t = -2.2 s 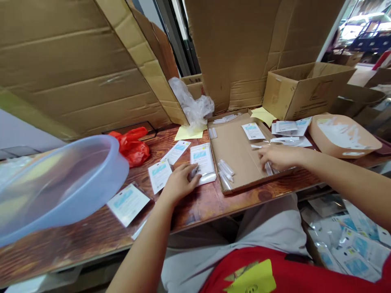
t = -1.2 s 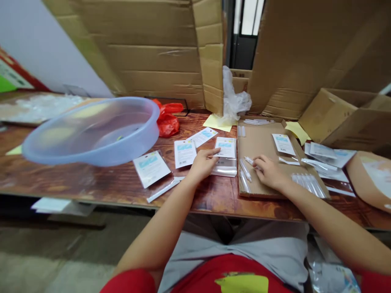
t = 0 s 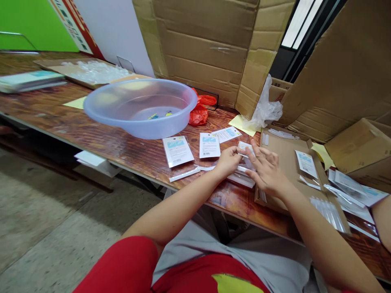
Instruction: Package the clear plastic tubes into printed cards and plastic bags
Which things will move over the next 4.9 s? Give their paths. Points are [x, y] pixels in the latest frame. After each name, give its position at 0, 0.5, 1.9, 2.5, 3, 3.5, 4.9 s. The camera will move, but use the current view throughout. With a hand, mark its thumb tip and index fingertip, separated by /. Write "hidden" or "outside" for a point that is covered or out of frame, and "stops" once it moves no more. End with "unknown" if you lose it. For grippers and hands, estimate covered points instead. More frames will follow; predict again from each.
clear bag with printed card (first): [246, 152] [247, 154] [286, 157] [286, 157] [286, 157] [286, 157] hidden
clear bag with printed card (second): hidden hidden [249, 158] [247, 154] [251, 155] [249, 153] [293, 157]
small bunch of clear plastic tubes (second): hidden hidden [338, 206] [318, 209] [294, 177] [249, 159] hidden
left hand: [243, 155]/[244, 154] [244, 158]/[244, 152] [239, 166]/[244, 161] [243, 156]/[242, 145] [248, 161]/[250, 150] [246, 162]/[249, 150] [244, 174]/[246, 167]
right hand: [247, 167]/[243, 148] [245, 161]/[241, 151] [275, 175]/[272, 171] [325, 210]/[309, 211] [295, 187]/[292, 183] [250, 168]/[247, 167] [322, 203]/[308, 201]

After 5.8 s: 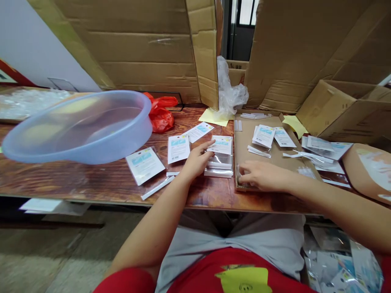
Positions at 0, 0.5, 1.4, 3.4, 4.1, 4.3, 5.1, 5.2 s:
clear bag with printed card (third): [220, 149] [221, 149] [224, 149] [229, 125] [259, 172] [259, 170] [299, 163] [303, 190]
small bunch of clear plastic tubes (third): [240, 174] [241, 157] hidden hidden hidden hidden hidden hidden
white adhesive backing strip (first): hidden hidden hidden hidden [263, 199] [263, 196] [320, 130] [321, 135]
left hand: [213, 153]/[216, 142] [216, 155]/[221, 142] [227, 164]/[224, 143] [219, 131]/[225, 122] [262, 184]/[256, 180] [265, 177]/[257, 177] [299, 157]/[291, 128] [309, 167]/[296, 142]
right hand: [248, 182]/[242, 185] [234, 156]/[240, 153] [229, 150]/[236, 147] [322, 193]/[319, 185] [308, 170]/[303, 165] [293, 185]/[284, 172] [324, 153]/[324, 145] [333, 164]/[336, 151]

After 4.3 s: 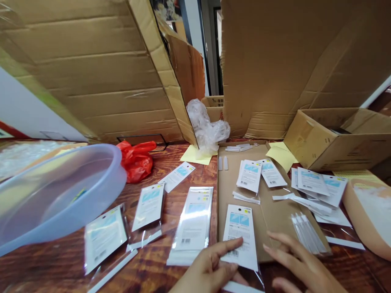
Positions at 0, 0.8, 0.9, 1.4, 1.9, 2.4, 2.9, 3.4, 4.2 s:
clear bag with printed card (third): [240, 235] [270, 287] outside hidden hidden outside outside [261, 264] [251, 267]
white adhesive backing strip (first): [242, 288] [283, 242] [279, 272] hidden hidden outside [277, 268] [265, 221] outside
left hand: [241, 261]/[241, 240] outside/[249, 226] outside/[255, 257] unknown
right hand: [280, 271]/[267, 247] [298, 273]/[297, 254] outside unknown

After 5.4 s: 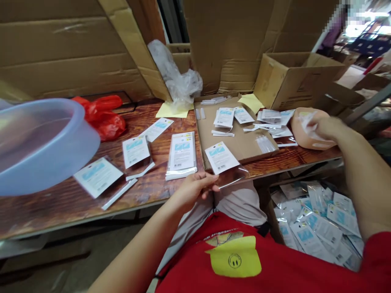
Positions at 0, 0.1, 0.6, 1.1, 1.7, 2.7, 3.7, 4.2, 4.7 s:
clear bag with printed card (third): [222, 159] [224, 161] [222, 159] [224, 162] [227, 174] [220, 172] [236, 177] [223, 188] [224, 164]
left hand: [220, 177]/[216, 185] [216, 174]/[213, 185] [214, 180]/[217, 176] [211, 184]/[219, 183] [222, 198]/[217, 200] [219, 192]/[209, 202] [237, 188]/[223, 184] [202, 192]/[206, 171] [220, 168]/[209, 164]
right hand: [310, 111]/[308, 125] [310, 110]/[318, 121] [248, 165]/[241, 162] [239, 174]/[237, 174] [241, 194]/[246, 194] [228, 192]/[230, 185] [231, 167]/[226, 165] [235, 227]/[227, 226] [224, 147]/[230, 154]

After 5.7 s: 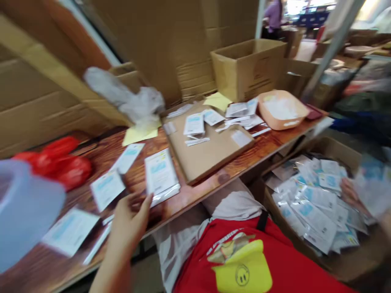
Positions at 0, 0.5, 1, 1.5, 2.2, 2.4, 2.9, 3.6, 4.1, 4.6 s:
clear bag with printed card (second): [194, 125] [194, 125] [191, 123] [179, 133] [188, 153] [192, 152] [196, 169] [196, 167] [190, 164] [194, 163]
white adhesive backing strip (second): [197, 141] [197, 141] [197, 141] [193, 128] [208, 159] [212, 168] [223, 190] [214, 180] [258, 118] hidden
right hand: [347, 169]/[345, 184] [218, 165]/[217, 165] [197, 130]/[195, 131] [187, 125]/[185, 128] [181, 131]/[183, 128] [185, 125]/[187, 129] [218, 174]/[214, 180] [211, 190]/[211, 193] [241, 146]/[242, 148] unknown

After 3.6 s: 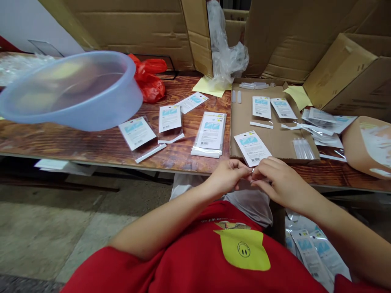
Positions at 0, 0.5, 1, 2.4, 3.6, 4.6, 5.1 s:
clear bag with printed card (second): [253, 150] [250, 144] [252, 145] [251, 166] [250, 163] [271, 184] hidden
white adhesive backing strip (second): [252, 170] [353, 146] hidden hidden hidden hidden hidden
left hand: [251, 170]/[248, 175] [246, 163]/[239, 167] [237, 164]/[234, 162] [243, 188]/[236, 191] [250, 185]/[238, 170] [271, 194]/[259, 178] [284, 165]/[278, 163]
right hand: [254, 179]/[255, 182] [316, 161]/[313, 163] unknown

